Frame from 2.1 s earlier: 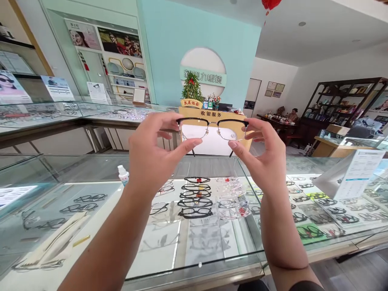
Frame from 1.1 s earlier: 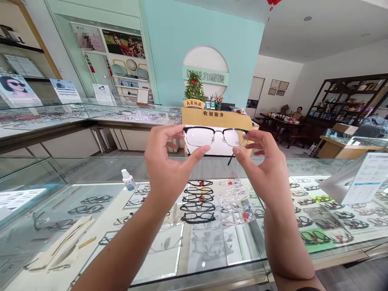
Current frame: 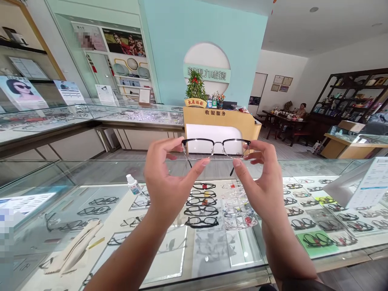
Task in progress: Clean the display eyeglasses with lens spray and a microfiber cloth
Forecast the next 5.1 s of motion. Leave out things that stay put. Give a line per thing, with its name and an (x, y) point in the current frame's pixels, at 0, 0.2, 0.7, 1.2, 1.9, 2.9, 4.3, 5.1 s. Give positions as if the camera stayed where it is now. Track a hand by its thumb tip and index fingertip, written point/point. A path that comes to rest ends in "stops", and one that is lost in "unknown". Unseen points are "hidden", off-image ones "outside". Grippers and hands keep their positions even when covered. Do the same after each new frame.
left hand: (205, 159)/(185, 139) (206, 160)/(185, 139) (206, 157)/(191, 138) (209, 160)/(189, 141) (212, 160)/(187, 137) (208, 155)/(185, 132) (209, 156)/(185, 136) (213, 160)/(186, 140)
right hand: (235, 161)/(248, 146) (235, 162)/(247, 145) (234, 162)/(249, 145) (235, 161)/(245, 145) (234, 164)/(247, 142) (229, 165)/(244, 139) (234, 160)/(245, 139) (258, 148)/(253, 142)

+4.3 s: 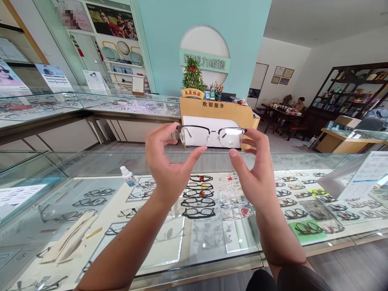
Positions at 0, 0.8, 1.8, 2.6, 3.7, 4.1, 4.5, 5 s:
black half-rim eyeglasses: (213, 136) (216, 138) (211, 140) (217, 157) outside outside (125, 220) (143, 228)
left hand: (206, 149)/(179, 126) (210, 153)/(180, 130) (204, 149)/(186, 127) (214, 164)/(207, 137) (135, 261)/(141, 255) (90, 254)/(95, 254) (132, 201)/(130, 205) (153, 200)/(155, 201)
right hand: (231, 153)/(243, 131) (257, 141)/(252, 135) (247, 145)/(246, 144) (227, 160)/(224, 165) (137, 265)/(128, 259) (150, 221)/(151, 218) (154, 209)/(155, 212) (153, 197)/(161, 208)

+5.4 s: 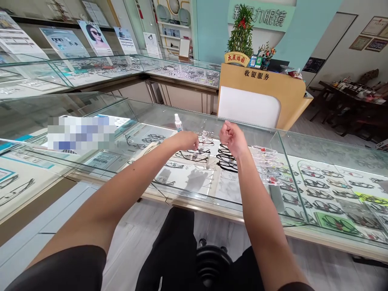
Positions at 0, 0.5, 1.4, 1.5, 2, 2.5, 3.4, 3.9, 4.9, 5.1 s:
round brown thin-framed eyeglasses: (206, 142) (206, 140) (246, 125) (244, 126) (245, 128) (240, 125) (247, 129) (244, 122) (217, 114) (228, 119)
left hand: (194, 150)/(195, 151) (200, 144)/(201, 142) (247, 129)/(241, 131) (246, 132)/(240, 134) (246, 135)/(239, 136) (239, 130)/(236, 132) (245, 136)/(241, 137) (239, 130)/(237, 133) (221, 113)/(218, 119) (231, 120)/(227, 124)
right hand: (224, 119)/(230, 135) (242, 113)/(246, 133) (258, 125)/(265, 139) (252, 131)/(256, 138) (243, 136)/(245, 137) (255, 129)/(255, 132) (247, 133)/(250, 131) (248, 134)/(248, 128) (243, 136)/(242, 138) (242, 136)/(243, 133)

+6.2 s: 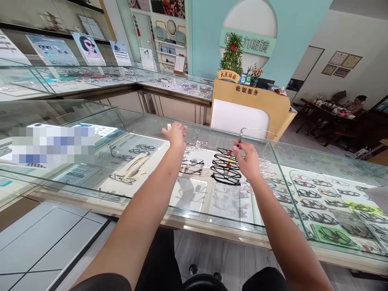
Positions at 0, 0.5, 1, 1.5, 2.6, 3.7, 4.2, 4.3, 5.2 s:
round brown thin-framed eyeglasses: (240, 139) (241, 140) (246, 139) (249, 139) (237, 143) (243, 141) stops
small white spray bottle: (170, 130) (177, 124) (220, 144) (222, 140) (222, 139) (163, 129) (162, 132) stops
left hand: (180, 124)/(170, 120) (183, 119)/(181, 120) (224, 125)/(223, 137) (226, 134)/(227, 133) (226, 130)/(223, 143) (183, 121)/(178, 120) (184, 126)/(180, 124) unknown
right hand: (234, 147)/(232, 149) (236, 145)/(234, 150) (244, 141)/(236, 143) (250, 138)/(240, 140) (240, 141)/(230, 148) (247, 139)/(236, 142) stops

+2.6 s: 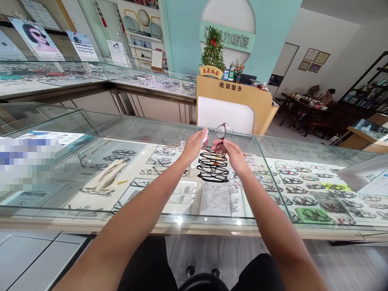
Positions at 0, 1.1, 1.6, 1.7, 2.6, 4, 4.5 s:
round brown thin-framed eyeglasses: (221, 140) (227, 137) (226, 137) (226, 138) (228, 139) (231, 134) (219, 144)
small white spray bottle: (204, 137) (140, 132) (140, 135) stops
beige microfiber cloth: (106, 176) (106, 176) (106, 176) (106, 176) (103, 181) (207, 147) (206, 144)
left hand: (208, 127)/(207, 142) (162, 122)/(157, 120) (164, 127)/(161, 125) unknown
right hand: (223, 138)/(213, 146) (230, 136)/(219, 140) (229, 136)/(219, 140) (229, 136)/(219, 140) (231, 137)/(220, 141) (233, 133)/(223, 140) (220, 141)/(214, 151)

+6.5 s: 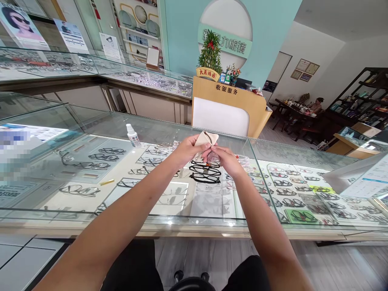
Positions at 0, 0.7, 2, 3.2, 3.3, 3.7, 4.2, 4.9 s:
round brown thin-framed eyeglasses: (210, 147) (209, 147) (210, 147) (212, 148) (212, 148) (205, 152) (207, 149) (222, 137)
beige microfiber cloth: (206, 140) (205, 140) (206, 140) (207, 140) (207, 140) (204, 141) (205, 139) (208, 152)
left hand: (214, 145)/(215, 144) (215, 141)/(211, 145) (214, 144)/(213, 145) (211, 143)/(213, 143) (212, 145)/(214, 142) (207, 133)/(209, 145) (211, 139)/(210, 145) (211, 137)/(215, 148)
right hand: (210, 146)/(203, 158) (208, 146)/(202, 160) (209, 145)/(201, 159) (212, 143)/(205, 157) (212, 143)/(204, 157) (205, 149)/(198, 162) (206, 147)/(199, 160) (227, 136)/(214, 142)

